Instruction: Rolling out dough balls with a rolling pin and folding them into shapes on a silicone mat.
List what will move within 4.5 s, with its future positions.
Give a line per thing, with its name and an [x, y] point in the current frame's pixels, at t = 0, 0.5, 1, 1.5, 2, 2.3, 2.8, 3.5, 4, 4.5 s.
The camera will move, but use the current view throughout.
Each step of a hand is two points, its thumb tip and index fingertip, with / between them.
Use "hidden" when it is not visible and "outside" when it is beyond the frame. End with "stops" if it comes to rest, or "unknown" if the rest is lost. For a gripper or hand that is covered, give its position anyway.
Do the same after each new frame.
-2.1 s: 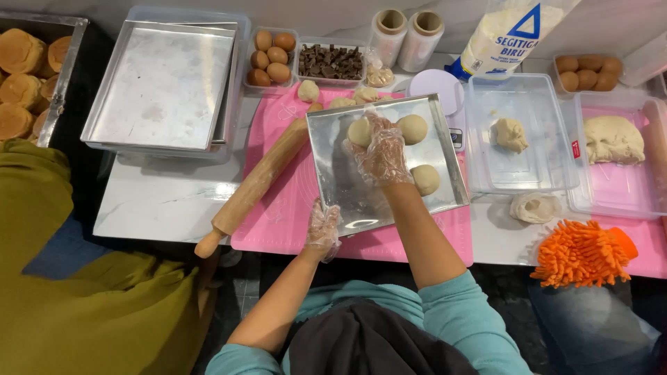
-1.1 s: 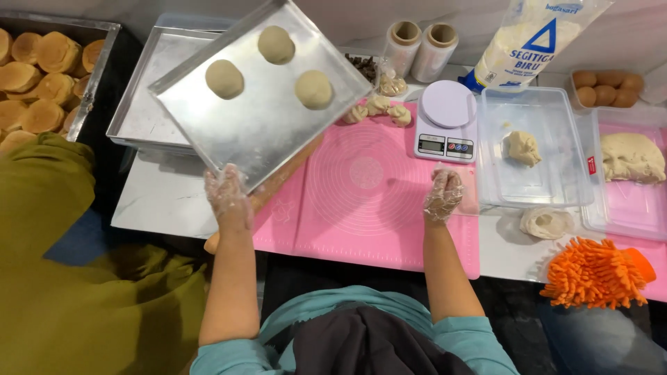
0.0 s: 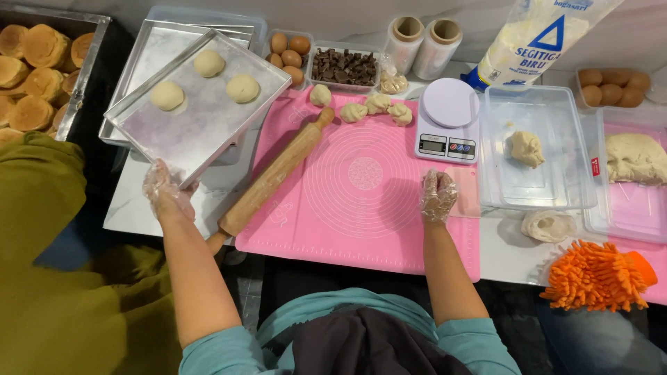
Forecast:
small dough ball: [400, 114] [400, 114] [400, 106] [425, 102] [433, 189] [412, 189] [409, 186] [404, 183] [354, 190] [425, 185]
left hand: [158, 164]/[154, 167] [293, 157]/[287, 156] [346, 167]/[348, 149] [345, 165]/[348, 150] [345, 165]/[347, 150] [348, 167]/[350, 150] [345, 167]/[346, 153] [349, 157]/[347, 143] [349, 169]/[358, 179] [330, 181]/[387, 185]
right hand: [431, 169]/[425, 177] [437, 167]/[429, 172] [390, 126]/[402, 99] [424, 94]/[437, 86] [463, 159]/[431, 181] [407, 174]/[401, 182] [372, 197]/[378, 181] [424, 176]/[405, 174] [414, 189]/[404, 181] [424, 163]/[422, 176]

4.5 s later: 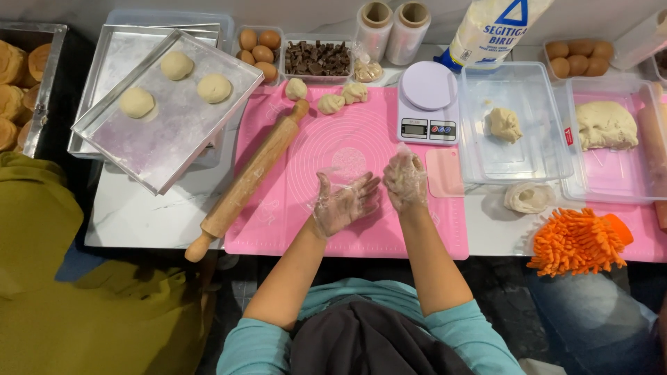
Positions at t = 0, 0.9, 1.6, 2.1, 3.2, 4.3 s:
left hand: [314, 173]/[372, 173] [346, 171]/[334, 157] [340, 180]/[330, 151] [335, 172]/[330, 148] stops
right hand: [406, 147]/[405, 160] [362, 178]/[366, 174] [318, 197]/[331, 165] [330, 199]/[349, 160] [330, 225]/[348, 176] [331, 215]/[347, 169]

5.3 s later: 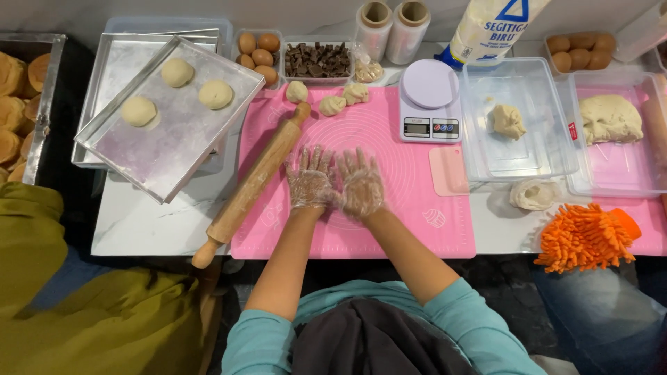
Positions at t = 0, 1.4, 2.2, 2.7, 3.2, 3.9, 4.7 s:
right hand: [324, 196]/[338, 156] [348, 200]/[372, 164] [352, 173]/[374, 143] [368, 187]/[390, 157] [391, 136]/[402, 113] [358, 177]/[383, 146] [336, 218]/[349, 173]

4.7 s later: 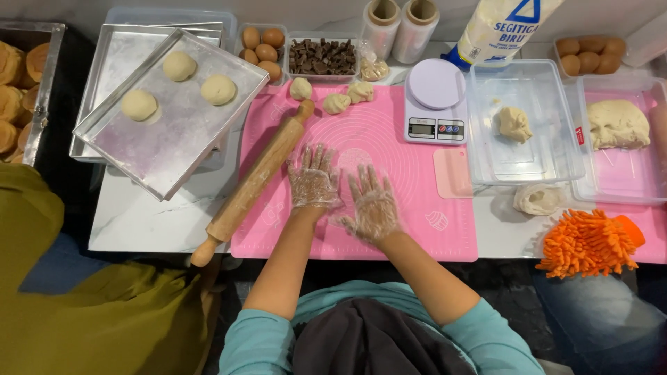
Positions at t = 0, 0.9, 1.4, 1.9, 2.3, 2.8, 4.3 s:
small dough ball: [379, 185] [379, 185] [379, 185] [386, 198] hidden hidden hidden
right hand: [337, 218]/[351, 172] [363, 175]/[391, 145] [383, 153]/[394, 133] [362, 202]/[386, 169] [338, 233]/[350, 190] [335, 227]/[342, 181] [331, 193]/[349, 152]

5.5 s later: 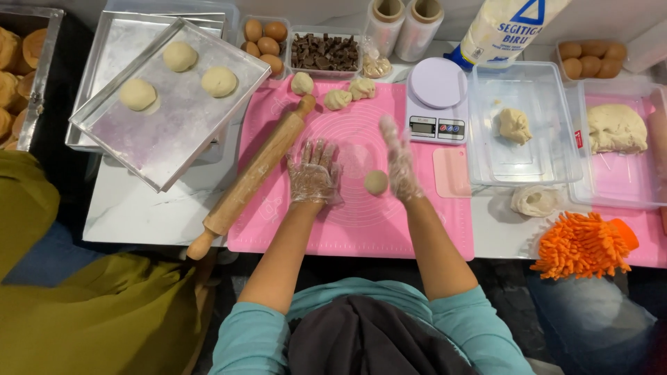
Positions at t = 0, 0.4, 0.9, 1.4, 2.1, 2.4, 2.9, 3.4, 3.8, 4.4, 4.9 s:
left hand: [337, 170]/[331, 146] [346, 173]/[336, 143] [337, 171]/[332, 143] [337, 169]/[332, 144] [338, 168]/[331, 145] [336, 171]/[333, 150] [357, 198]/[362, 180] [368, 207]/[367, 168] [343, 179]/[341, 156] [266, 168]/[238, 145] [278, 171]/[244, 158]
right hand: [397, 133]/[375, 122] [334, 171]/[348, 133] [340, 157]/[356, 123] [347, 148]/[359, 117] [345, 213]/[361, 170] [366, 203]/[394, 157] [367, 217]/[378, 168] [368, 211]/[384, 166] [356, 216]/[357, 178] [370, 197]/[380, 162] [476, 176]/[476, 169]

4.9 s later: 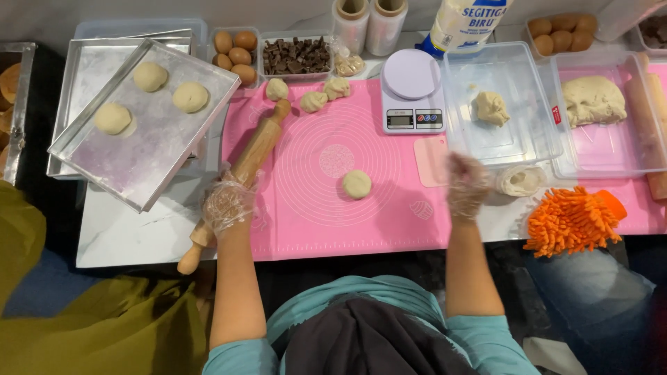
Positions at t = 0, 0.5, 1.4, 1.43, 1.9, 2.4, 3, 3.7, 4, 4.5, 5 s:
wooden rolling pin: [237, 182] [237, 184] [236, 183] [237, 183] [235, 182] [305, 178] [330, 177] [330, 184] [330, 198] [331, 175] [332, 182]
left hand: [262, 178]/[226, 168] [262, 173]/[227, 173] [263, 179]/[226, 168] [263, 180]/[226, 168] [245, 154]/[224, 172] [314, 180]/[294, 170] [335, 176]/[323, 168] [335, 186]/[326, 172] [333, 206]/[325, 188] [332, 153]/[322, 158] [334, 176]/[320, 179]
right hand: [456, 164]/[455, 156] [549, 185]/[552, 192] [372, 139]/[370, 137] [371, 138]/[369, 136] [393, 157]/[400, 156] [355, 154]/[356, 151] [369, 175]/[373, 166] [370, 169]/[386, 173] [373, 187]/[384, 181] [375, 146]/[382, 153] [380, 172]/[386, 171]

